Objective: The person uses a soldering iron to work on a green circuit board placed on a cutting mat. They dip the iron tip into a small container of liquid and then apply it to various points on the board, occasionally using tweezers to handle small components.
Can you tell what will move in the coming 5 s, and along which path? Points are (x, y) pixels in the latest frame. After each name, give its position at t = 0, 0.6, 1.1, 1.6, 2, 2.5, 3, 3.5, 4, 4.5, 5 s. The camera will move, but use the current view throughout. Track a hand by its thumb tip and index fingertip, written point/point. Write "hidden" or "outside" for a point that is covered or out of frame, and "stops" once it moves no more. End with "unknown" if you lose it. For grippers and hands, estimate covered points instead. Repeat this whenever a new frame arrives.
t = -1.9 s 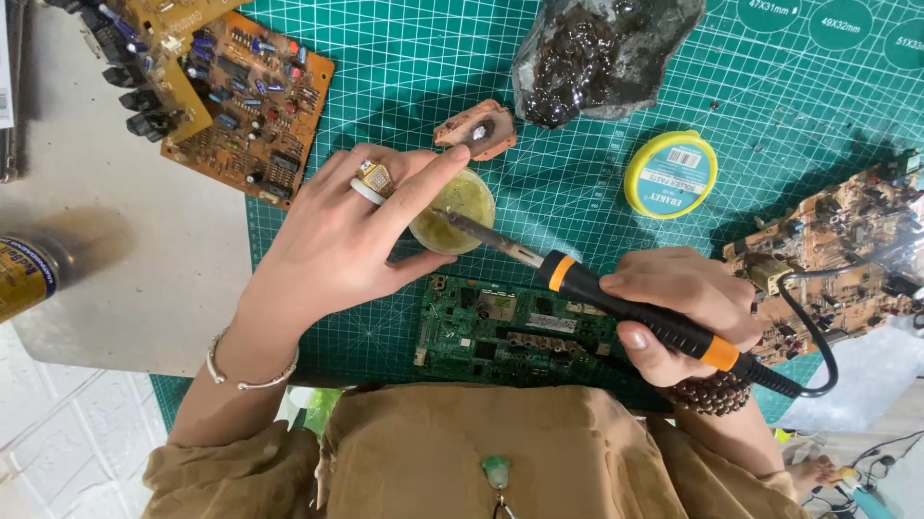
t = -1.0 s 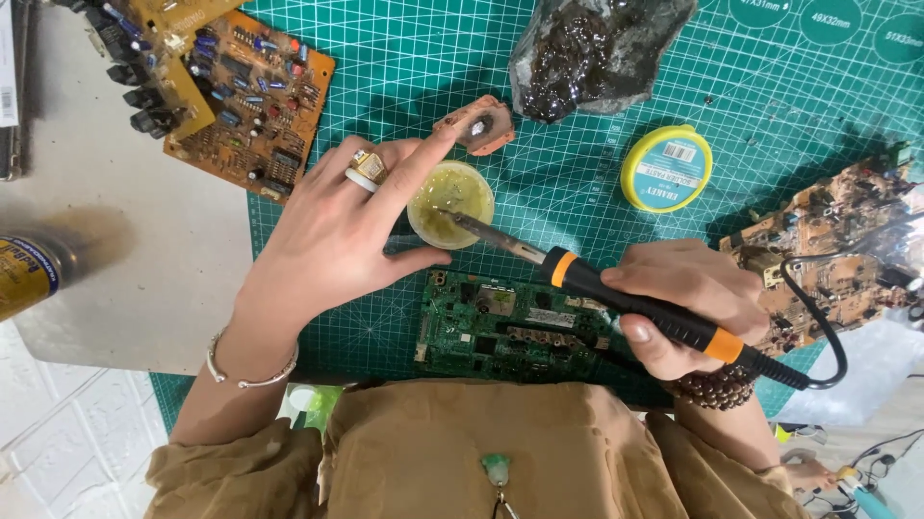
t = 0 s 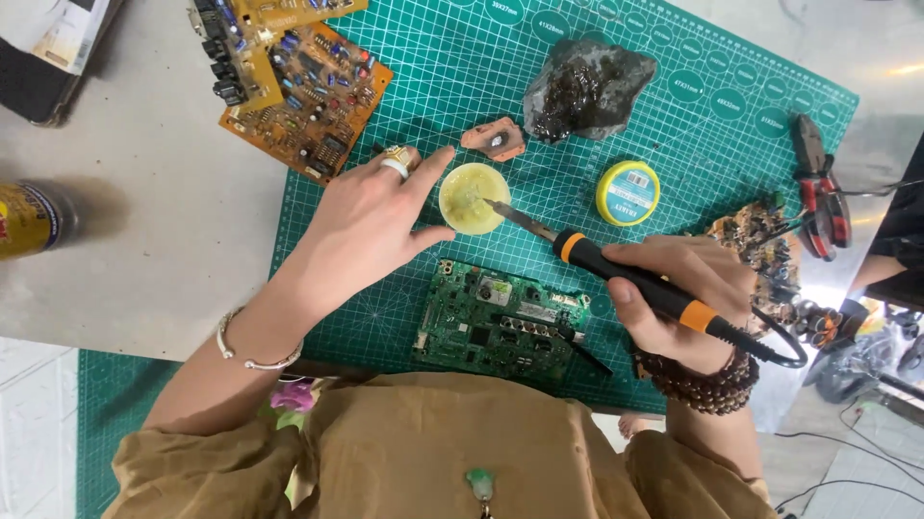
black and orange soldering iron: (612, 270) (597, 266) (573, 274) (593, 249) (713, 275) (823, 192) (823, 181) (818, 177) (789, 181) (796, 210) (783, 191)
left hand: (451, 234)/(446, 148) (477, 232)/(469, 156) (481, 237)/(471, 160) (471, 248)/(472, 168) (436, 264)/(417, 187) (435, 318)/(423, 265) (434, 315)/(429, 278) (430, 308)/(433, 271) (435, 306)/(431, 269) (419, 316)/(404, 328) (423, 311)/(412, 315)
right hand: (617, 277)/(611, 251) (571, 278)/(578, 245) (548, 283)/(550, 261) (578, 239)/(564, 228) (746, 265)/(729, 255) (890, 191)/(834, 194) (886, 184)/(841, 182) (883, 183)/(842, 192) (845, 187)/(807, 184) (857, 215)/(799, 206) (841, 201)/(797, 183)

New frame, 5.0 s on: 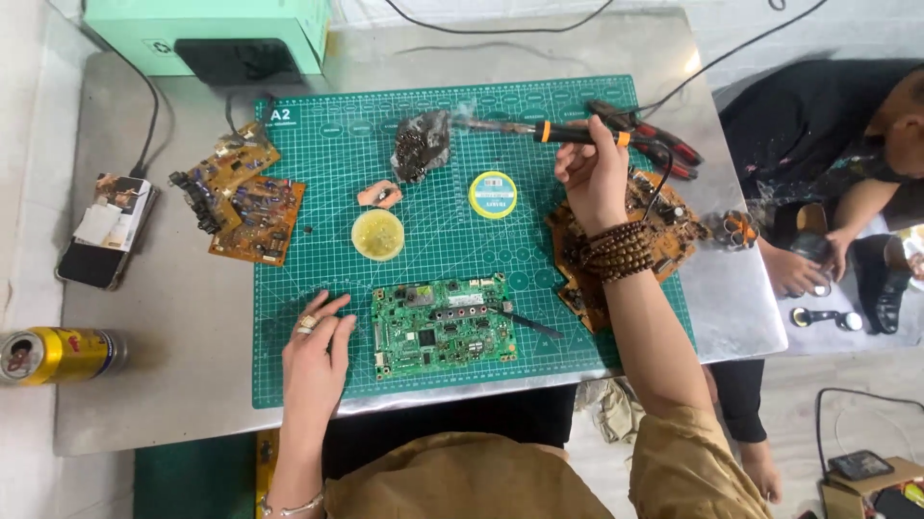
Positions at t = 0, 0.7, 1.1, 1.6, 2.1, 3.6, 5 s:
black and orange soldering iron: (560, 133) (559, 136) (542, 138) (517, 151) (498, 174) (502, 180) (520, 208)
left hand: (353, 318)/(353, 332) (356, 321)/(350, 296) stops
right hand: (593, 118)/(566, 124) (588, 124)/(562, 128) (572, 128)/(548, 129) (540, 153)/(523, 141) (503, 179)/(493, 158) (502, 187)/(491, 170) (536, 168)/(526, 190)

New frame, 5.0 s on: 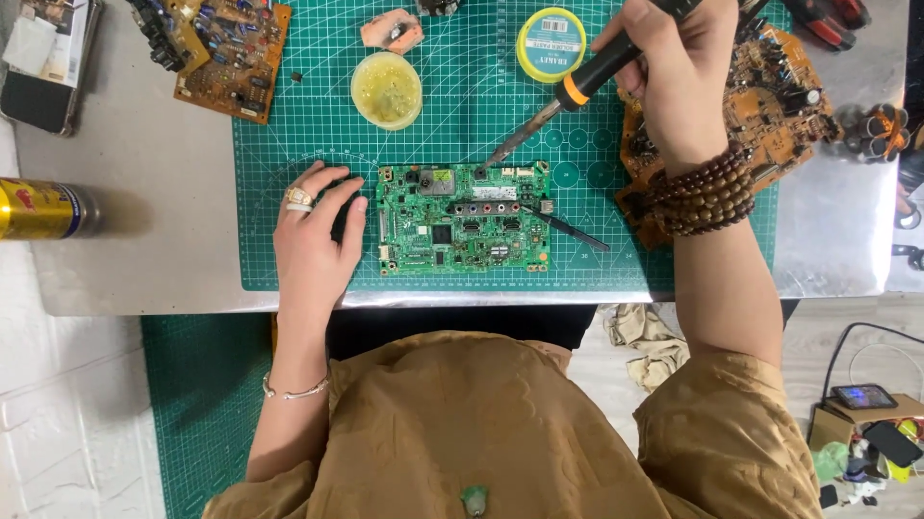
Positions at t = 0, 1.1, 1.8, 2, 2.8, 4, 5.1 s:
black and orange soldering iron: (595, 71) (567, 129) (481, 168) (463, 190) (478, 182) (521, 42) (493, 51)
green circuit board: (463, 218) (463, 218) (463, 218) (463, 218) (463, 218) (483, 144) (465, 152)
left hand: (359, 200)/(361, 182) (358, 199)/(360, 183) (355, 205)/(356, 187) (354, 207)/(357, 189) (374, 226)/(364, 191) (389, 228)/(382, 189) (388, 226)/(379, 190)
right hand: (636, 1)/(609, 42) (601, 90)/(564, 104) (444, 185)/(451, 177) (426, 213)/(423, 194) (437, 175)/(442, 180) (475, 68)/(487, 55) (465, 98)/outside

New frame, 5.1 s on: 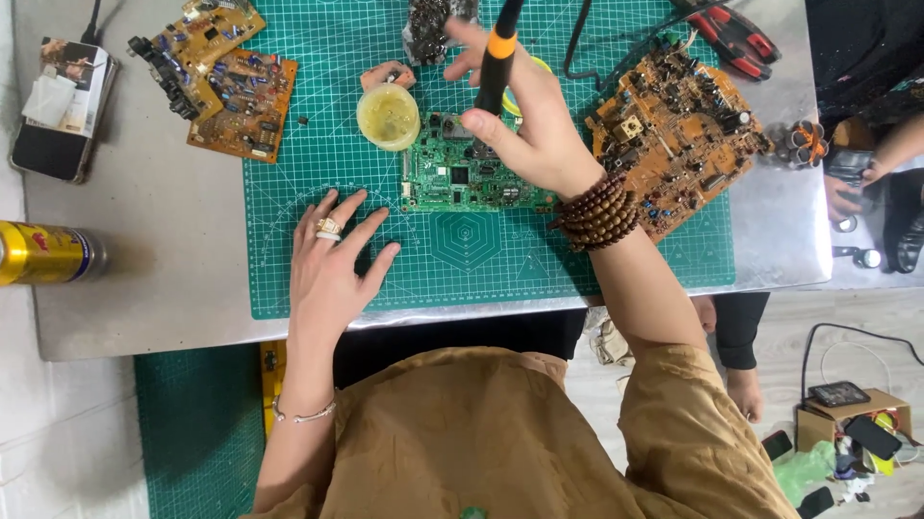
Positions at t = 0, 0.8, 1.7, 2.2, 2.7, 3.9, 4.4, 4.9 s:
black and orange soldering iron: (492, 81) (493, 83) (484, 84) (479, 81) (494, 77) (509, 104) (508, 73) (502, 69)
right hand: (472, 118)/(454, 31) (476, 112)/(445, 57) (488, 108)/(457, 30) (480, 108)/(456, 83) (493, 102)/(476, 82) (480, 111)/(480, 108) (498, 76)/(483, 54) (490, 77)/(476, 60)

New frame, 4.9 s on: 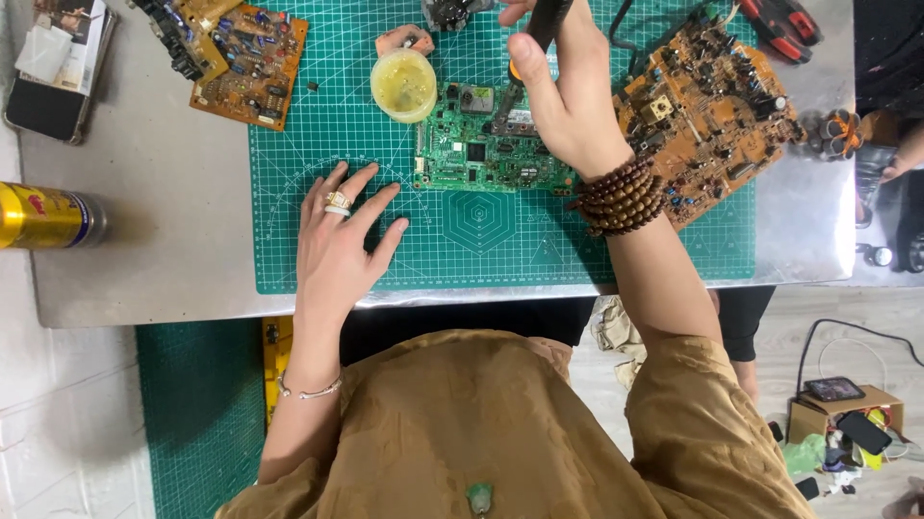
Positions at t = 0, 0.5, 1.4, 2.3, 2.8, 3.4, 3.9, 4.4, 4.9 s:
black and orange soldering iron: (537, 35) (522, 37) (536, 43) (683, 11) (651, 9) (578, 20) (572, 25) (570, 31) (601, 13)
right hand: (525, 42)/(508, 24) (489, 57)/(480, 35) (501, 58)/(512, 57) outside/(675, 9) outside/(661, 7) (564, 34)/(570, 1) (572, 40)/(574, 4) (563, 57)/(564, 13) (619, 16)/outside

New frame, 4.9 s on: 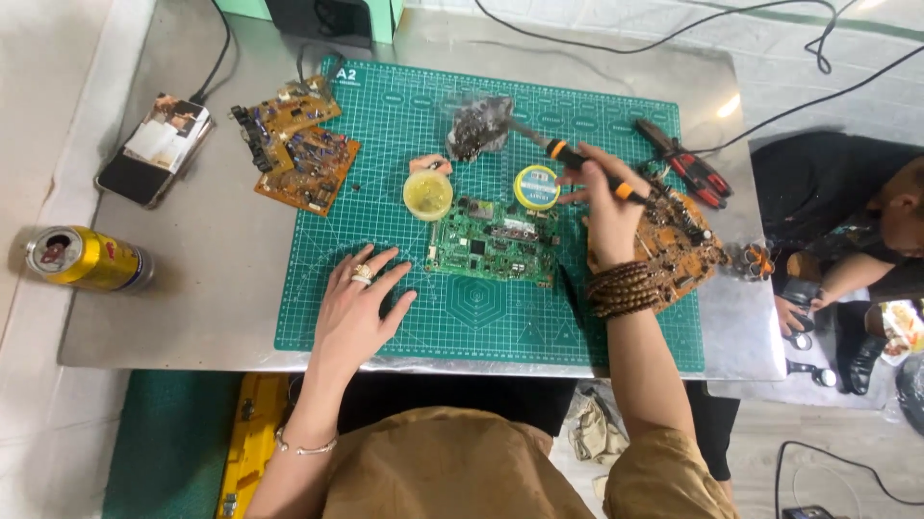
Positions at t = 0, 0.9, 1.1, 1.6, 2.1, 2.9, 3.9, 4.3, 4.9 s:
black and orange soldering iron: (573, 160) (597, 154) (598, 153) (599, 152) (598, 150) (600, 149) (597, 145) (602, 143) (617, 141)
right hand: (585, 163)/(577, 146) (620, 149)/(603, 141) (622, 148)/(605, 141) (622, 146)/(606, 141) (612, 147)/(603, 143) (618, 141)/(606, 151) (611, 143)/(604, 147) (620, 135)/(614, 163) (636, 135)/(624, 160)

